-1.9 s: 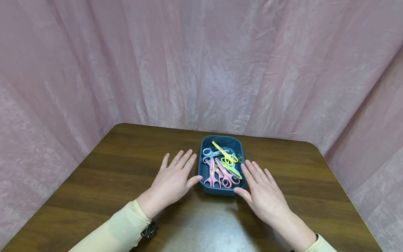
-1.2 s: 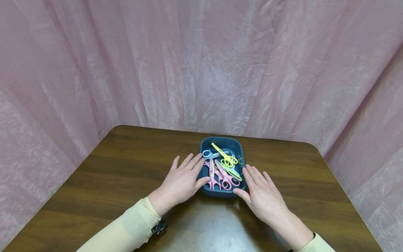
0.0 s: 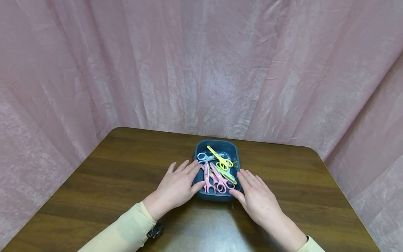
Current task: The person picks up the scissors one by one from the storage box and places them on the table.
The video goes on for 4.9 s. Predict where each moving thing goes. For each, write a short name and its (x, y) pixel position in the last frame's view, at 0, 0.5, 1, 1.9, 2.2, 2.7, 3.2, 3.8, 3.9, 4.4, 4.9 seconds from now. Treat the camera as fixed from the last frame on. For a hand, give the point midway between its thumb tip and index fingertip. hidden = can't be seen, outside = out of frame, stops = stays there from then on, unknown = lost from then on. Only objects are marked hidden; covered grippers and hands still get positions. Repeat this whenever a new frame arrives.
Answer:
yellow scissors: (220, 158) (220, 158) (220, 158) (220, 158) (220, 158) (220, 158) (211, 160) (211, 159) stops

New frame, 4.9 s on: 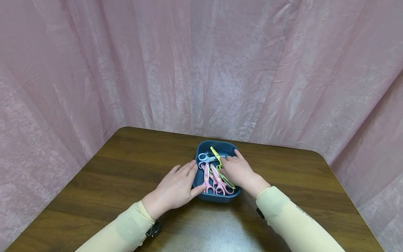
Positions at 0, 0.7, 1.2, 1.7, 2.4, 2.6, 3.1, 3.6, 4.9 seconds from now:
yellow scissors: (220, 160) (221, 157) (229, 151) (245, 154) (253, 164) (254, 166) (254, 168) (255, 168) (258, 170)
right hand: (218, 165) (218, 162) (226, 157) (242, 160) (251, 172) (251, 174) (252, 176) (251, 180) (248, 186)

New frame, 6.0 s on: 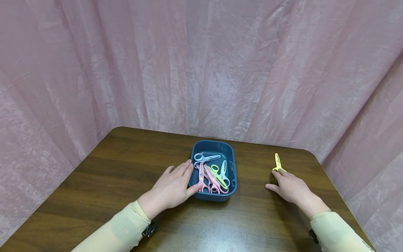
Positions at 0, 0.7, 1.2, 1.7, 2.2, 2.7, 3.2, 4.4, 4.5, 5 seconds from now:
yellow scissors: (279, 167) (294, 166) (303, 165) (307, 164) stops
right hand: (267, 178) (282, 175) (288, 173) (294, 172) (296, 173) (296, 172) (296, 172) (270, 164) (267, 164) (253, 164)

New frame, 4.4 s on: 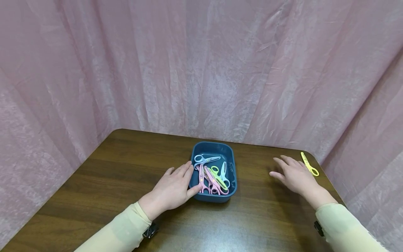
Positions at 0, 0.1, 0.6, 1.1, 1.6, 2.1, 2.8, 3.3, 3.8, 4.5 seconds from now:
right hand: (269, 165) (267, 165) (253, 165) (241, 166) (228, 168) (216, 176) (212, 184) (213, 187) (213, 185) (214, 176)

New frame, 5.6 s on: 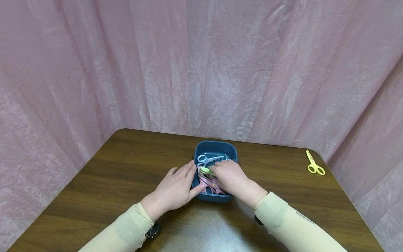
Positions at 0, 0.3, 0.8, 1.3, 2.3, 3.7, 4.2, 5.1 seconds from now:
light green scissors: (209, 172) (208, 174) (215, 180) (211, 179) (215, 175) (216, 174) (217, 172) (223, 169)
right hand: (210, 174) (211, 173) (216, 174) (205, 181) (214, 180) (212, 183) (212, 180) (219, 179)

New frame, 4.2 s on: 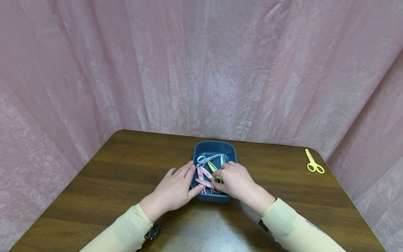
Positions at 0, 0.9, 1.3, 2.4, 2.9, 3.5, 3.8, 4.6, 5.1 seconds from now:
light green scissors: (216, 172) (222, 169) (226, 166) (253, 166) (258, 174) (259, 176) (259, 177) stops
right hand: (211, 181) (218, 179) (223, 177) (248, 174) (254, 181) (254, 186) (253, 187) (256, 194) (254, 198)

